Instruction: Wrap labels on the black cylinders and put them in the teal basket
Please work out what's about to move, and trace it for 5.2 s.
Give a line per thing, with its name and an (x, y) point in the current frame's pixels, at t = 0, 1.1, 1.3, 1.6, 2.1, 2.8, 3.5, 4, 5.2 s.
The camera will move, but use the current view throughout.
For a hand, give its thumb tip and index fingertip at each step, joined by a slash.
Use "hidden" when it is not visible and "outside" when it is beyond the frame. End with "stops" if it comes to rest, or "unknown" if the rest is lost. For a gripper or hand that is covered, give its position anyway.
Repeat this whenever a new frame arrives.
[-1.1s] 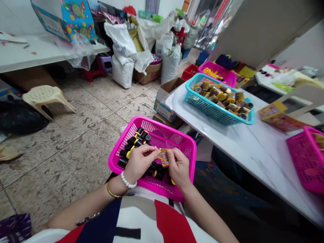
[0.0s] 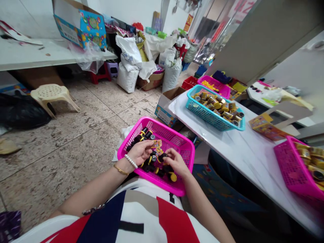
yellow printed label: (157, 144) (161, 149) (160, 149) (162, 151) (162, 148) (157, 148) (157, 149) (160, 149) (162, 148)
black cylinder with yellow cap: (163, 157) (168, 151) (166, 153) (166, 154) (167, 151) (164, 152) (164, 152) (165, 151) (165, 150)
left hand: (155, 143)/(156, 142) (159, 146)/(159, 147) (159, 147)/(158, 147) (160, 147)/(159, 147) (160, 144)/(159, 143) (162, 148)/(161, 153) (162, 149)/(160, 152) (162, 148)/(162, 149) (167, 148)/(166, 148)
right hand: (164, 157)/(165, 155) (170, 150)/(165, 143) (168, 152)/(163, 145) (167, 153)/(162, 148) (166, 154)/(165, 148) (167, 157)/(167, 150) (166, 156)/(166, 149) (169, 155)/(168, 148) (166, 154)/(171, 146)

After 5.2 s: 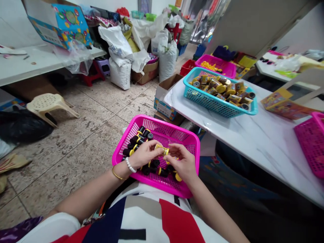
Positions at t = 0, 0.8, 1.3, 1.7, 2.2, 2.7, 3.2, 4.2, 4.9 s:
yellow printed label: (160, 148) (159, 151) (165, 154) (169, 151) hidden hidden hidden hidden hidden
left hand: (165, 149)/(165, 148) (164, 154)/(165, 150) (163, 147)/(163, 153) (166, 145)/(167, 154) (176, 183)/(176, 179) (153, 140)/(154, 143) (154, 140)/(153, 143) (154, 145)/(152, 141) (155, 145)/(156, 148)
right hand: (165, 155)/(170, 145) (164, 154)/(165, 151) (167, 157)/(166, 150) (167, 160)/(165, 153) (251, 91)/(255, 86) (182, 142)/(181, 139) (160, 150)/(159, 143) (161, 147)/(159, 147) (165, 144)/(166, 153)

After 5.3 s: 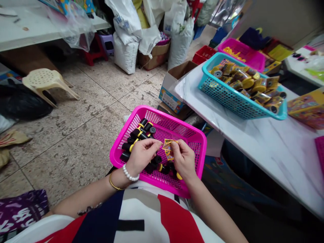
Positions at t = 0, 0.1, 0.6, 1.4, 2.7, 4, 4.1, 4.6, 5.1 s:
yellow printed label: (168, 144) (168, 143) (162, 143) (156, 137) (166, 138) (167, 147) (167, 148) (165, 146) (168, 148)
black cylinder with yellow cap: hidden hidden hidden (170, 156) (178, 140) (171, 149) (170, 149) (166, 146) (169, 150)
left hand: (162, 143)/(164, 146) (162, 143)/(164, 146) (160, 142)/(159, 143) (155, 137)/(152, 137) (164, 138)/(163, 137) (171, 149)/(171, 143) (171, 149)/(171, 143) (170, 147)/(170, 143) (169, 141)/(167, 150)
right hand: (172, 143)/(171, 150) (172, 143)/(170, 150) (166, 145)/(164, 152) (173, 160)/(165, 145) (180, 141)/(179, 136) (175, 154)/(175, 144) (173, 154)/(174, 145) (169, 149)/(170, 145) (172, 152)/(173, 147)

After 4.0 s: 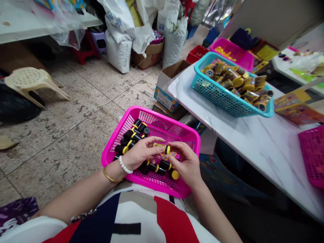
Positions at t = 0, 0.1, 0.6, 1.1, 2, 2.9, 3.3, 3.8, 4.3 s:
yellow printed label: (160, 148) (160, 149) (159, 147) (162, 149) (163, 152) (161, 147) (163, 148) (166, 152) (160, 157)
black cylinder with yellow cap: (165, 149) (164, 150) (160, 147) (163, 150) (164, 153) (162, 149) (164, 148) (166, 153) (161, 157)
left hand: (165, 150)/(165, 144) (165, 149)/(165, 144) (164, 148)/(164, 144) (162, 142)/(161, 150) (163, 143)/(162, 151) (165, 146)/(163, 146) (165, 144)/(163, 147) unknown
right hand: (168, 155)/(169, 145) (167, 154)/(167, 145) (163, 150)/(164, 146) (166, 153)/(166, 148) (167, 155)/(167, 154) (166, 154)/(168, 149) (165, 152)/(166, 144) (168, 150)/(166, 142) (169, 149)/(161, 146)

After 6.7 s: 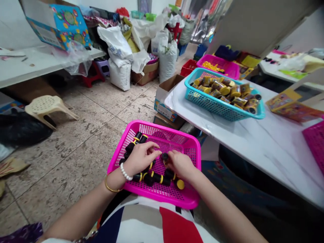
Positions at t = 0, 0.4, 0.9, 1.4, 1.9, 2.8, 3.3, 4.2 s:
yellow printed label: hidden (169, 163) (163, 163) (169, 149) (162, 153) (149, 149) (150, 148) (155, 150)
black cylinder with yellow cap: hidden hidden hidden hidden hidden (158, 157) (165, 151) (161, 153)
left hand: (162, 152)/(162, 150) (156, 153)/(157, 152) (162, 161)/(159, 163) (160, 153)/(159, 155) (159, 155)/(161, 155) (147, 146)/(146, 145) (149, 145)/(148, 146) (151, 146)/(152, 147)
right hand: (170, 163)/(170, 159) (172, 157)/(172, 159) (167, 154)/(165, 151) (169, 149)/(166, 153) (167, 153)/(166, 162) (156, 162)/(155, 159) (163, 161)/(158, 143) (159, 156)/(158, 149)

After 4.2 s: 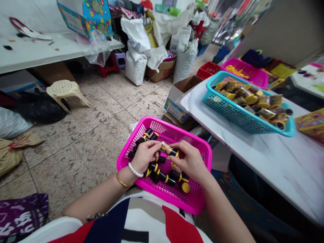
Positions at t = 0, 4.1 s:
right hand: (170, 156)/(169, 148) (228, 88)/(235, 78)

